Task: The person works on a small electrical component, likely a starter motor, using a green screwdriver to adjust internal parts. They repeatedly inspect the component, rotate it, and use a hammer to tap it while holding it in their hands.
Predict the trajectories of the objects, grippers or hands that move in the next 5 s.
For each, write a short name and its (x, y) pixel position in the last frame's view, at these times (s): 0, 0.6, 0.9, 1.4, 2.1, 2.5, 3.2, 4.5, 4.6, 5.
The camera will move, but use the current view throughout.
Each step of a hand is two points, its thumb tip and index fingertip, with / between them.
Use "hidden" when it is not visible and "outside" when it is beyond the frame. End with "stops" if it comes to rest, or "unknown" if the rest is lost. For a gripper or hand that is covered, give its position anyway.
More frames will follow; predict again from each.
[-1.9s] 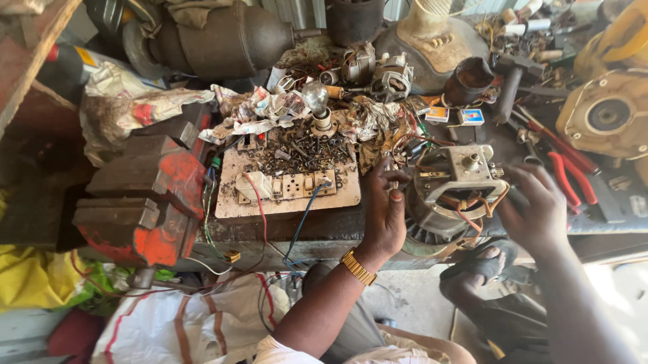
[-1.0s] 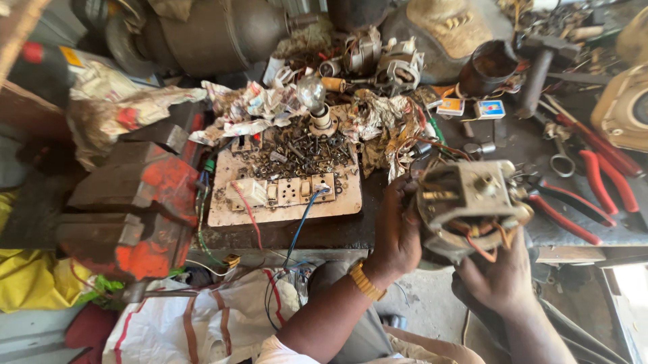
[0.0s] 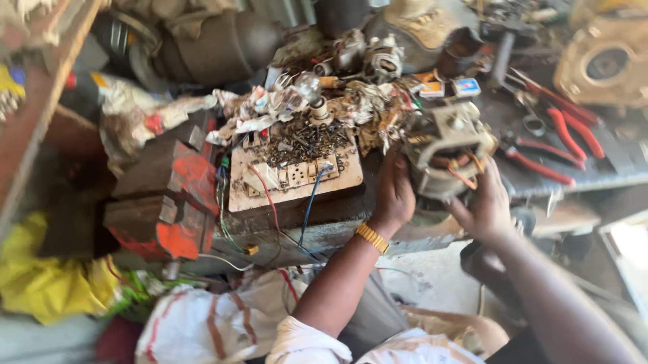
metal electric motor with orange wires: (447, 154) (442, 152) (448, 155) (450, 157) (451, 163) (453, 168) (447, 163) (444, 158) (445, 157) (449, 162)
left hand: (401, 160)/(410, 137) (403, 157)/(411, 135) (409, 159)/(411, 129) (403, 167)/(407, 135) (403, 168)/(411, 140) (404, 169)/(418, 147) (399, 168)/(408, 146) (396, 166)/(393, 135) (396, 165)/(393, 135) (399, 165)/(403, 143)
right hand: (449, 197)/(477, 151) (450, 197)/(472, 146) (437, 199)/(474, 151) (437, 199)/(477, 153) (447, 204)/(488, 154) (455, 222)/(506, 167) (471, 281)/(485, 244) (455, 300)/(454, 260) (456, 298)/(455, 260) (450, 296)/(451, 257)

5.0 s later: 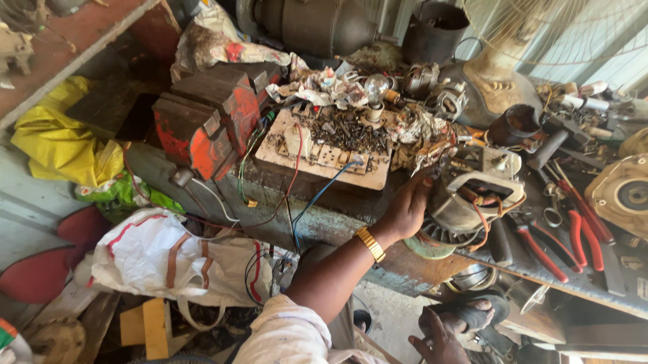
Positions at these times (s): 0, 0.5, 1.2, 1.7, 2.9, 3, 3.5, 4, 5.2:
right hand: (410, 335)/(426, 301) (408, 340)/(422, 305) (409, 346)/(424, 312) (409, 347)/(421, 316) (409, 347)/(420, 317) (408, 345)/(420, 314) (408, 347)/(420, 318) (409, 348)/(420, 319) (441, 225)/(491, 205)

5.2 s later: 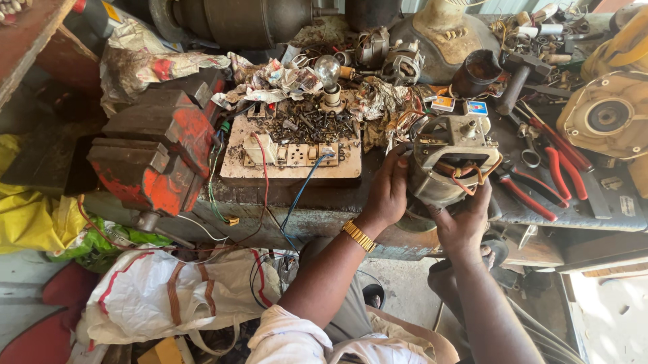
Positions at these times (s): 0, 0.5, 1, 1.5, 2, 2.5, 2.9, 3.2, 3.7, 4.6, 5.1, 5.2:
metal electric motor with orange wires: (451, 163) (448, 165) (448, 165) (450, 162) (449, 147) (455, 146) stops
left hand: (403, 161)/(412, 145) (401, 163)/(409, 145) (401, 162)/(409, 145) (411, 162)/(409, 137) (410, 145)/(420, 133) (424, 148)/(423, 123) (446, 168)/(426, 123) (445, 167)/(425, 125) (444, 167)/(425, 126) stops
right hand: (425, 200)/(472, 166) (416, 212)/(484, 171) (429, 222)/(493, 177) (437, 197)/(478, 151) (431, 175)/(481, 150) (437, 172)/(489, 151) stops

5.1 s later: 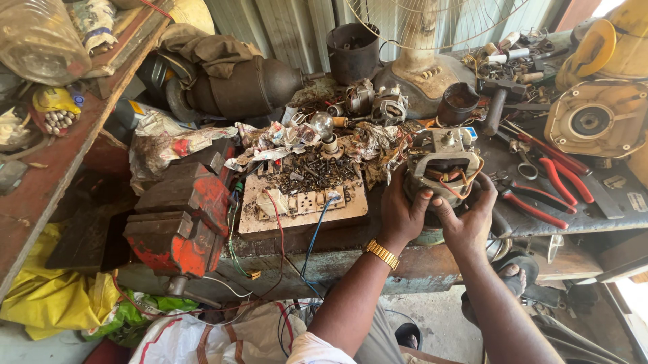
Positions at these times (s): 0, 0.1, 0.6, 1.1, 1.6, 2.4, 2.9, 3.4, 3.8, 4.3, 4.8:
right hand: (432, 201)/(479, 173) (432, 201)/(476, 172) (430, 201)/(475, 172) (433, 202)/(478, 173) (433, 204)/(478, 172) (439, 204)/(476, 177) (430, 247)/(472, 203) (446, 293)/(460, 267) (454, 291)/(465, 270) (460, 290)/(468, 269) (474, 270)/(476, 248)

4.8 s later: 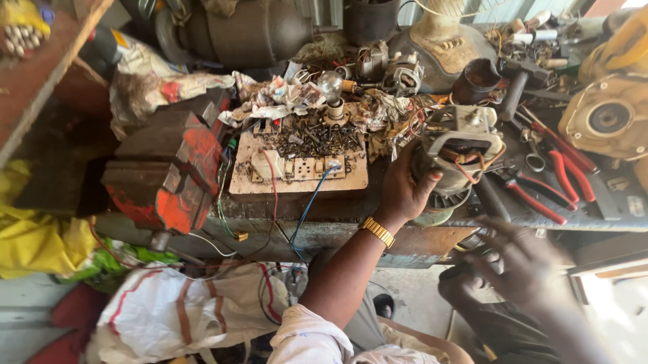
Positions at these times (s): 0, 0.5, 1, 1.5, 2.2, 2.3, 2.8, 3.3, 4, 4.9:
metal electric motor with orange wires: (455, 156) (447, 155) (447, 159) (456, 163) (429, 190) (413, 177) (483, 148) (472, 149) (467, 152) (474, 150)
left hand: (442, 175)/(426, 136) (445, 174)/(426, 138) (443, 179)/(424, 139) (445, 189)/(419, 135) (385, 185)/(428, 161) (375, 175)/(396, 143) (511, 189)/(456, 97) (491, 184)/(467, 101) (482, 190)/(476, 96) (490, 113)/(498, 101)
right hand: (472, 259)/(479, 238) (465, 157)/(445, 90) (476, 147)/(435, 104) (491, 176)/(466, 122) (507, 217)/(449, 185) (489, 218)/(447, 185) (461, 203)/(509, 177) (443, 200)/(476, 186) (437, 217)/(465, 186) (445, 158)/(525, 101)

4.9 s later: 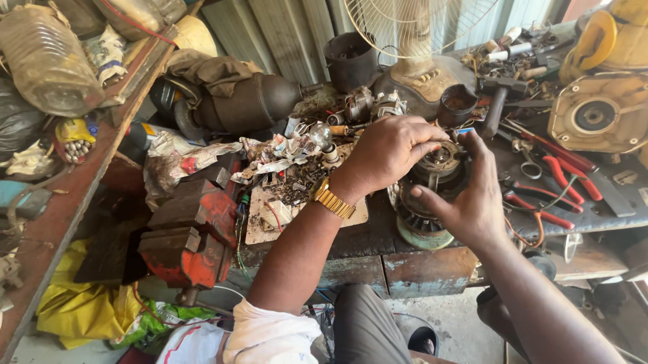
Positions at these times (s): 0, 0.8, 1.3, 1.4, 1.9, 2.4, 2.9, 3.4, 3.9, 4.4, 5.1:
left hand: (439, 147)/(444, 135) (438, 148)/(440, 135) (438, 149)/(440, 137) (439, 150)/(441, 138) (435, 156)/(439, 141) (440, 155)/(440, 139) (454, 155)/(430, 145) (449, 146)/(433, 142) (444, 151)/(438, 133) (412, 140)/(431, 129) (412, 140)/(421, 130)
right hand: (414, 190)/(471, 130) (414, 186)/(458, 140) (414, 189)/(456, 142) (415, 190)/(456, 141) (414, 194)/(454, 143) (418, 196)/(459, 142) (417, 191)/(458, 143) (415, 192)/(458, 141) (418, 196)/(458, 146) (418, 195)/(461, 143) (417, 197)/(468, 138)

